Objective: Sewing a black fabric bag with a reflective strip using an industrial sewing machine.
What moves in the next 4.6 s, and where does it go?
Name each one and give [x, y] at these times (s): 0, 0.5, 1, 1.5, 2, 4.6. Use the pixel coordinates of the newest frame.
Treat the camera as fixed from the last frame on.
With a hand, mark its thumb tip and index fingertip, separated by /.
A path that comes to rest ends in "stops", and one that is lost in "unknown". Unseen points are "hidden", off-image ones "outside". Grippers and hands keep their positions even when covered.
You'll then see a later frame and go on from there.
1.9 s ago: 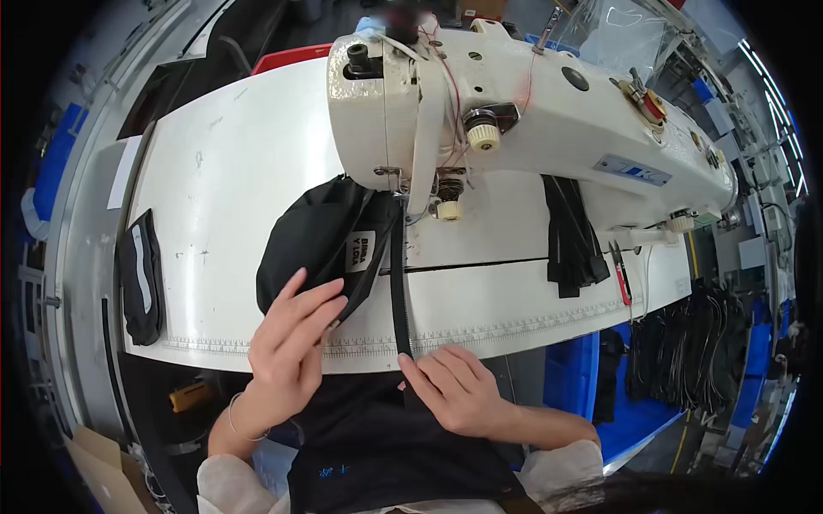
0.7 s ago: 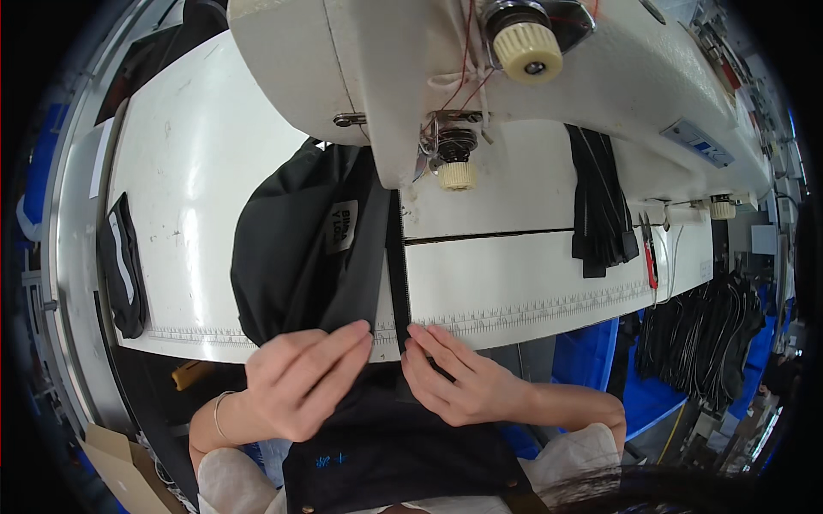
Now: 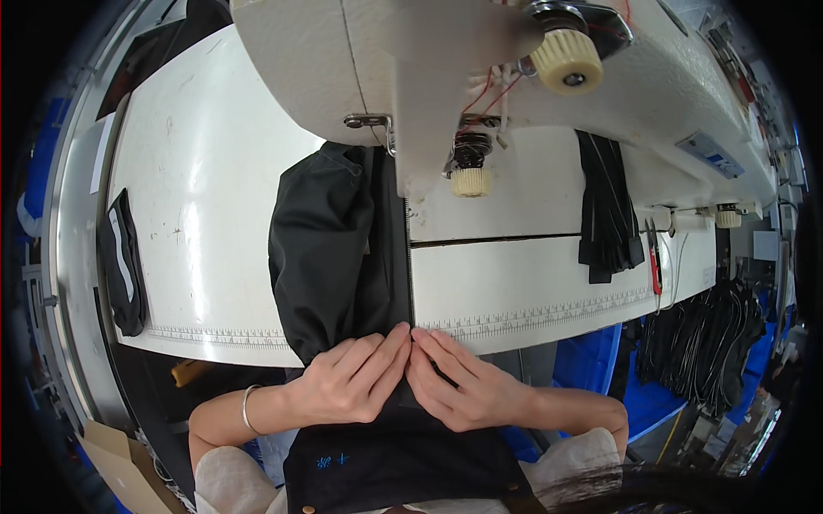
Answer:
black zipper tape: [404, 276] [404, 249] [402, 256] [400, 267] hidden hidden
left hand: [374, 365]/[396, 339] [375, 311]/[397, 277] [356, 234]/[374, 211] [355, 251]/[376, 216] [351, 252]/[370, 220] [264, 239]/[268, 190]
right hand: [430, 389]/[423, 364] [435, 337]/[427, 307] [427, 270]/[405, 254] [440, 277]/[424, 253] [436, 272]/[417, 253] [349, 117]/[350, 125]

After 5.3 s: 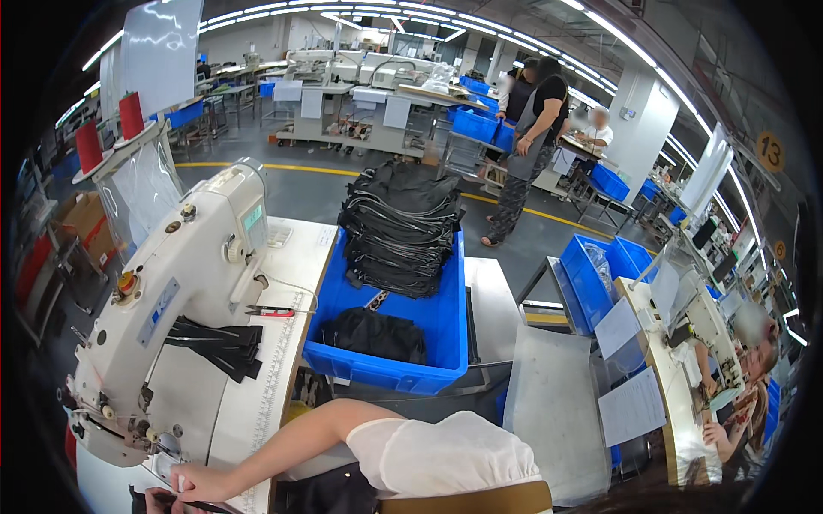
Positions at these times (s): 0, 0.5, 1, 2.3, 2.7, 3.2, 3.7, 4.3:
black fabric bag with reflective strip: hidden outside outside [148, 507] [148, 507] [148, 507] outside [179, 513]
black zipper tape: hidden [212, 502] [198, 481] [219, 491] stops
left hand: [179, 504]/[170, 494] [180, 490]/[172, 483] [164, 457]/[148, 442] outside outside outside unknown
right hand: [182, 495]/[186, 498] [229, 487]/[215, 491] [209, 456]/[191, 460] [273, 486]/[225, 480] [273, 482]/[224, 476] [262, 497]/[221, 476] outside/[159, 504] [176, 492]/[178, 494]

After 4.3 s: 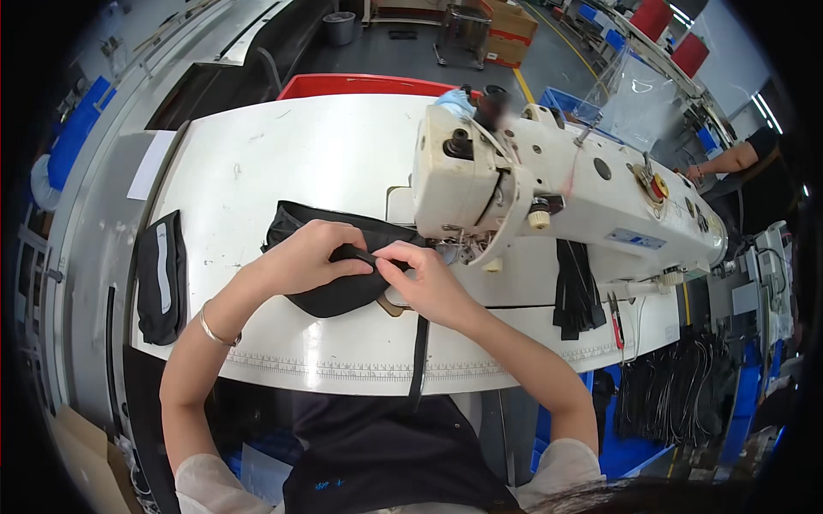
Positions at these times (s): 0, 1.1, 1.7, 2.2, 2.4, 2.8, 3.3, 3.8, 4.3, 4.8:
black fabric bag with reflective strip: [341, 260] [326, 246] [323, 247] [329, 246] [329, 246] [332, 245] [332, 245] [333, 242] [336, 243] [358, 228]
black zipper tape: [420, 344] [418, 318] [425, 328] [424, 332] [425, 335] [429, 330] [430, 326] [430, 324] [431, 326] [448, 322]
left hand: [361, 268]/[359, 253] [403, 284]/[411, 266] [389, 282]/[411, 261] [391, 288]/[412, 263] [391, 288]/[412, 263] [397, 284]/[415, 259] [395, 291]/[418, 260] [399, 284]/[415, 261] [397, 286]/[418, 260] [426, 271]/[423, 258]
right hand: [382, 266]/[377, 264] [404, 415]/[370, 364] [433, 305]/[430, 273] [433, 309]/[432, 275] [431, 311]/[427, 277] [440, 311]/[424, 282] [439, 310]/[431, 276] [443, 309]/[435, 279] [440, 306]/[433, 274] [463, 283]/[448, 258]

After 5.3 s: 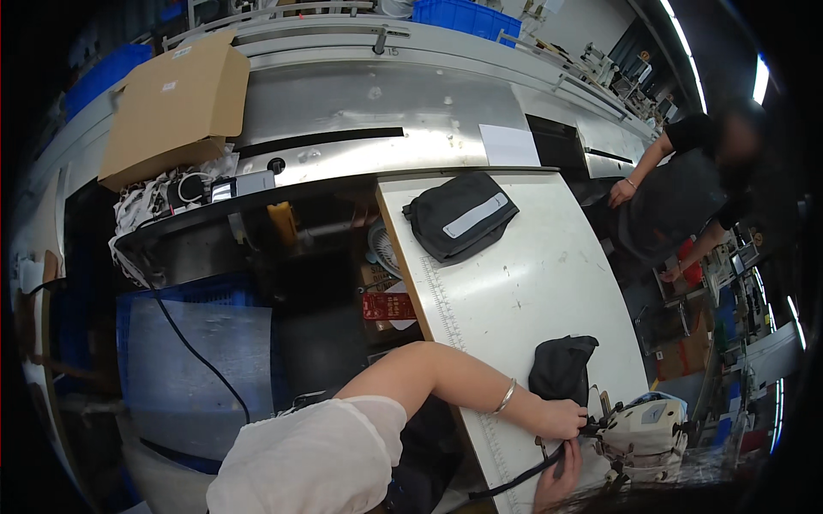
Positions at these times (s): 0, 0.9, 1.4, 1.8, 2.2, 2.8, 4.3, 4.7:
black fabric bag with reflective strip: [562, 369] [559, 366] [547, 351] [552, 352] [555, 355] [572, 373] [550, 376] [564, 369]
black zipper tape: [527, 474] [514, 462] [517, 466] [527, 466] [521, 466] stops
left hand: [560, 437]/[566, 431] [535, 421]/[562, 427] [512, 423]/[537, 428] [522, 423]/[546, 427] [528, 421]/[550, 425] [580, 405]/[592, 410] [579, 410]/[578, 411] [549, 434]/[574, 430]
right hand: [571, 456]/[562, 445] [531, 460]/[547, 444] [527, 470]/[533, 454] [533, 466]/[548, 449] [530, 456]/[540, 441] [538, 461]/[553, 440] stops

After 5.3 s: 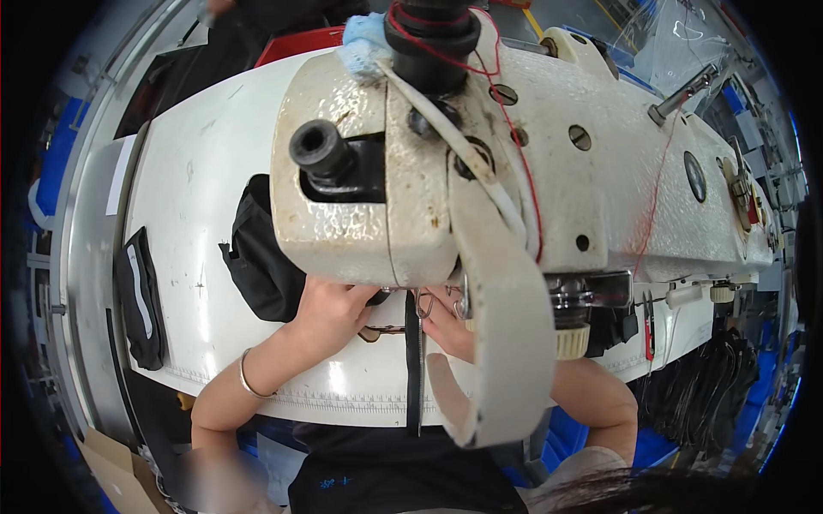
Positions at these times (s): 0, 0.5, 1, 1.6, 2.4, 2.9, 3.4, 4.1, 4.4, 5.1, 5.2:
black fabric bag with reflective strip: [264, 254] [259, 259] [270, 308] [271, 310] [271, 295] [272, 286] [275, 248] [276, 244] [270, 253] [274, 241] [274, 238]
left hand: [355, 305]/[379, 282] [357, 310]/[384, 283] [368, 328]/[385, 301] [374, 344]/[387, 313] [378, 326]/[391, 299] [383, 318]/[401, 293] [379, 308]/[396, 289] [380, 309]/[398, 289] [381, 311]/[395, 294] [381, 302]/[396, 286] [378, 298]/[392, 283]
right hand: [430, 312]/[413, 297] [416, 323]/[417, 309] [434, 317]/[431, 310] [428, 329]/[427, 319] [437, 329]/[420, 320] [436, 328]/[419, 309] [451, 304]/[424, 282] [443, 309]/[421, 282] [428, 333]/[407, 304] [453, 297]/[426, 283] [453, 294]/[430, 279]

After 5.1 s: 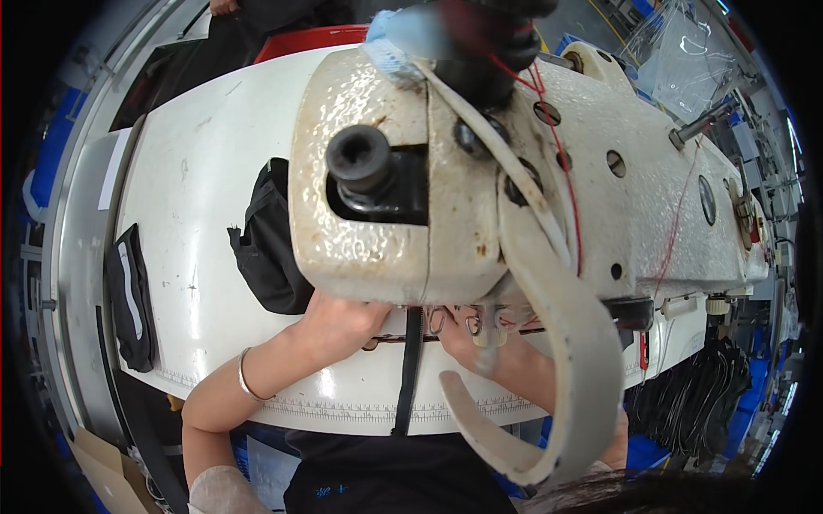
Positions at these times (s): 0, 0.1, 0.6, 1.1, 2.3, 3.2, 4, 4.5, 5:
black fabric bag with reflective strip: [270, 244] [270, 241] [279, 233] [276, 230] [275, 269] [343, 334] [342, 328] [343, 324] [338, 317]
black zipper tape: [410, 360] [410, 358] [406, 352] [410, 354] [405, 342] [414, 347] [416, 335] [415, 335] [414, 318]
left hand: [378, 309]/[394, 294] [375, 305]/[390, 290] [373, 297]/[396, 274] [359, 279]/[372, 263] [374, 308]/[396, 291] [366, 435]/[385, 429] [387, 423]/[396, 410] [387, 424]/[402, 406] [386, 387]/[402, 367]
right hand: [451, 305]/[424, 290] [452, 302]/[429, 286] [460, 319]/[440, 292] [444, 326]/[429, 307] [436, 328]/[422, 313] [432, 426]/[418, 413] [438, 427]/[428, 410] [439, 428]/[431, 410] [448, 398]/[429, 372]

